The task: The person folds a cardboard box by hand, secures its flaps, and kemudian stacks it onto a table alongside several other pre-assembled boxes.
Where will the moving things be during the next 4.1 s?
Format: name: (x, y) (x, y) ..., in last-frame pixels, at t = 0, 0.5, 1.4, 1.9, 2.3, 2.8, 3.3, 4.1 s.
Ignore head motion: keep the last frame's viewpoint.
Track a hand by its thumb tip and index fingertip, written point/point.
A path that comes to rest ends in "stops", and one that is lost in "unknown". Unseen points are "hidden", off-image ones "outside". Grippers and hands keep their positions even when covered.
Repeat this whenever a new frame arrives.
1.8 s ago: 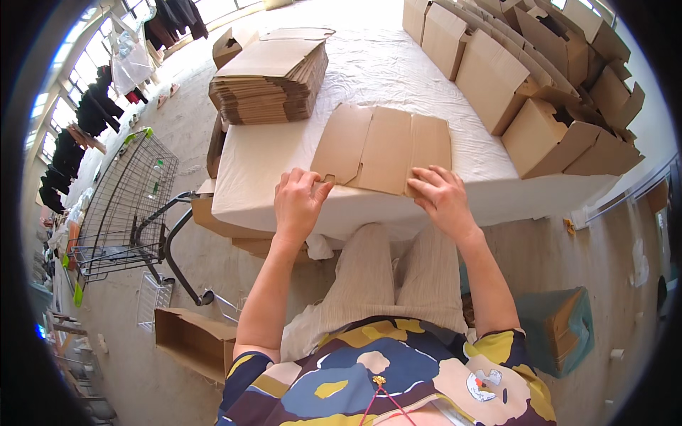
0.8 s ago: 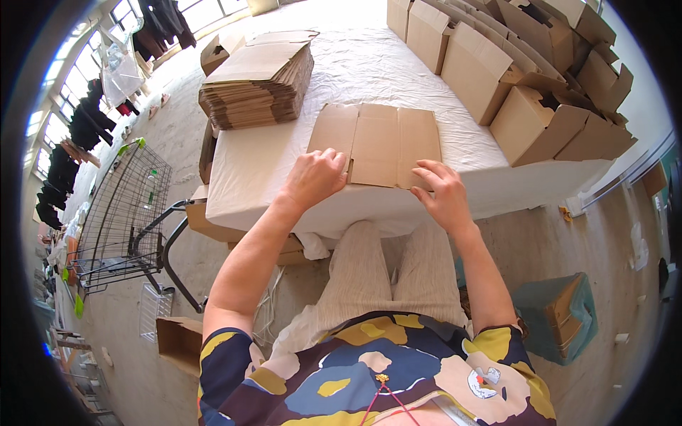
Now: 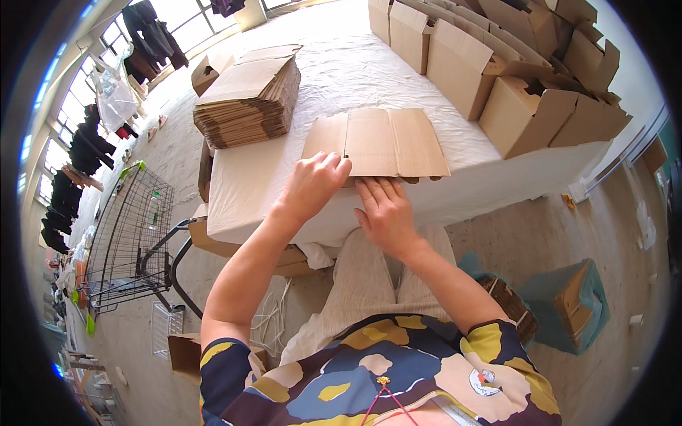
brown cardboard box: (375, 144) (376, 138) (375, 135) (356, 118) (386, 118) (367, 123) (349, 142) (374, 117)
left hand: (334, 174)/(336, 172) (381, 209)/(390, 197) (315, 152)/(290, 131) (351, 159)/(331, 123) (396, 159)/(401, 119) (308, 123)/(297, 112) (290, 140)/(293, 131) (310, 129)/(318, 118)
right hand: (362, 206)/(361, 183) (390, 165)/(392, 158) (378, 152)/(383, 132) (344, 153)/(343, 135) (368, 153)/(370, 125) (358, 171)/(351, 149) (364, 147)/(362, 136) (458, 67)/(420, 68)

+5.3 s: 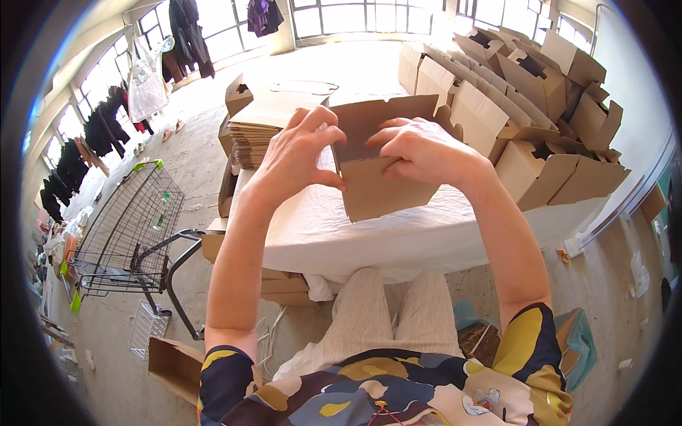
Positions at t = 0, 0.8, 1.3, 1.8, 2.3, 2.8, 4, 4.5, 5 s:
left hand: (337, 188)/(340, 143) (340, 178)/(328, 147) (355, 170)/(334, 129) (354, 162)/(332, 120) (329, 138)/(336, 129) (348, 146)/(357, 138) (353, 136)/(350, 150) (350, 127)/(346, 136) (357, 145)/(350, 141)
right hand: (391, 171)/(395, 162) (415, 156)/(422, 141) (421, 152)/(432, 145) (421, 149)/(436, 142) (421, 150)/(435, 144) (422, 150)/(433, 142) (439, 128)/(434, 135) (429, 128)/(431, 127) (435, 137)/(433, 113)

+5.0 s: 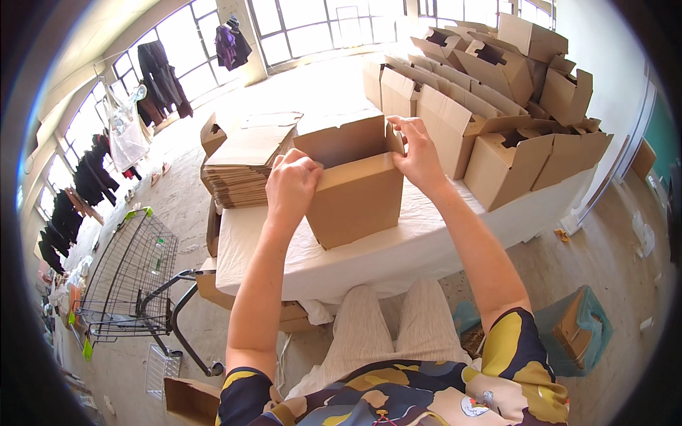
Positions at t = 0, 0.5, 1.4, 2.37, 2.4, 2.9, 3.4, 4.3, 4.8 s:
brown cardboard box: (354, 185) (353, 182) (346, 183) (353, 172) (353, 172) (356, 175) (348, 182) stops
left hand: (320, 172)/(314, 169) (345, 191)/(338, 167) (314, 178)/(315, 165) (361, 171)/(361, 156) (364, 174)/(364, 157) (377, 193)/(371, 163) (338, 196)/(348, 174) (341, 187)/(337, 173) (340, 185)/(333, 174)
right hand: (397, 149)/(391, 126) (401, 156)/(394, 131) (352, 194)/(364, 162) (354, 191)/(363, 161) (354, 191)/(362, 161) (397, 148)/(406, 127) (372, 169)/(372, 144) (374, 168)/(371, 129) (375, 167)/(368, 129)

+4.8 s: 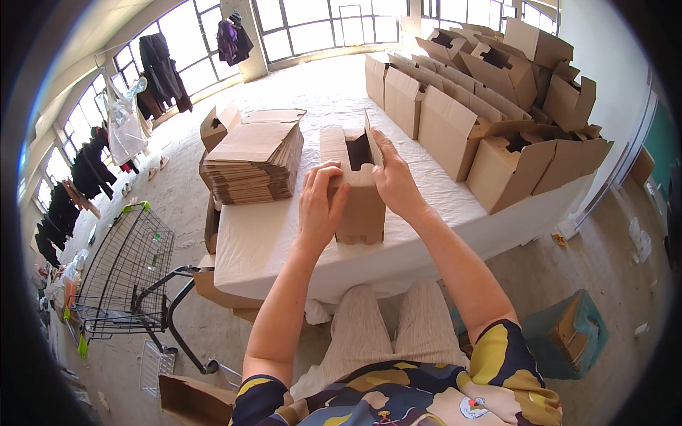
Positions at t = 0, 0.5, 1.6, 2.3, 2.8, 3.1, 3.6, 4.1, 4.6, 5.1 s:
brown cardboard box: (354, 186) (353, 186) (352, 190) (354, 187) (354, 184) (354, 183) (358, 195) (337, 190) (313, 199) (319, 198)
left hand: (346, 184)/(339, 173) (345, 186)/(339, 174) (335, 183)/(336, 179) (361, 196)/(354, 172) (364, 195)/(355, 174) (358, 194)/(355, 173) (342, 201)/(318, 163) (315, 223)/(300, 147) (265, 209)/(271, 159) (322, 185)/(320, 162)
right hand: (381, 167)/(375, 128) (349, 184)/(356, 150) (341, 177)/(357, 155) (361, 159)/(358, 154) (349, 143)/(360, 127) (352, 141)/(364, 127) (380, 149)/(391, 136) (377, 160)/(395, 139) (345, 200)/(365, 164) (348, 199)/(361, 166)

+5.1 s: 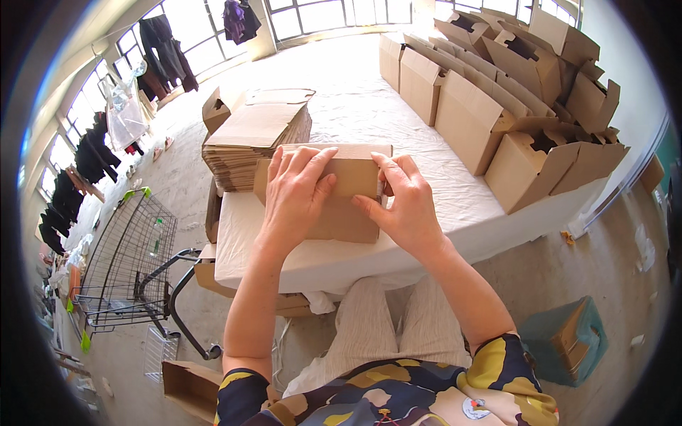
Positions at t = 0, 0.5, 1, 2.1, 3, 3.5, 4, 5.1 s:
brown cardboard box: (328, 194) (337, 191) (326, 190) (341, 188) (348, 203) (342, 201) (340, 200) (334, 199)
left hand: (333, 179)/(331, 153) (328, 199)/(323, 185) (317, 188)/(294, 162) (318, 154)/(311, 148) (301, 180)/(315, 170) (314, 189)/(313, 175) (314, 188)/(310, 176) (343, 174)/(336, 174)
right hand: (361, 196)/(377, 158) (390, 173)/(377, 167) (369, 173)/(369, 164) (372, 171)/(360, 171) (343, 200)/(327, 192) (346, 200)/(330, 196) (341, 179)/(334, 178) (372, 158)/(369, 158)

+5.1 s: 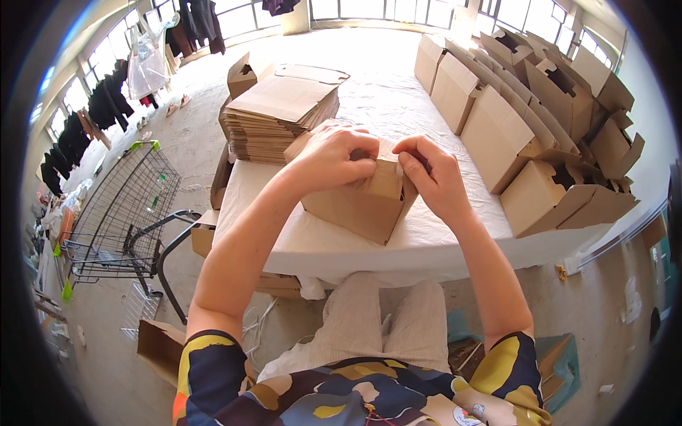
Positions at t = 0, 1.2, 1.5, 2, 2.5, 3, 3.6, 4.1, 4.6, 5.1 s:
brown cardboard box: (357, 190) (352, 179) (351, 180) (350, 178) (353, 179) (374, 156) (391, 193) (389, 185) (392, 186) (394, 186)
left hand: (370, 165)/(362, 164) (321, 157)/(311, 123) (310, 138)/(309, 123) (311, 139)/(308, 113) (309, 140)/(297, 117) (315, 174)/(308, 122) (350, 221)/(328, 185) (358, 230)/(344, 185) (370, 230)/(356, 181) (317, 182)/(336, 158)
right hand: (404, 156)/(400, 155) (418, 151)/(416, 133) (395, 165)/(396, 141) (373, 171)/(377, 142) (431, 152)/(438, 135) (458, 173)/(431, 155) (446, 228)/(451, 223) (460, 204)/(443, 185) (451, 197)/(439, 183) (468, 188)/(443, 174)

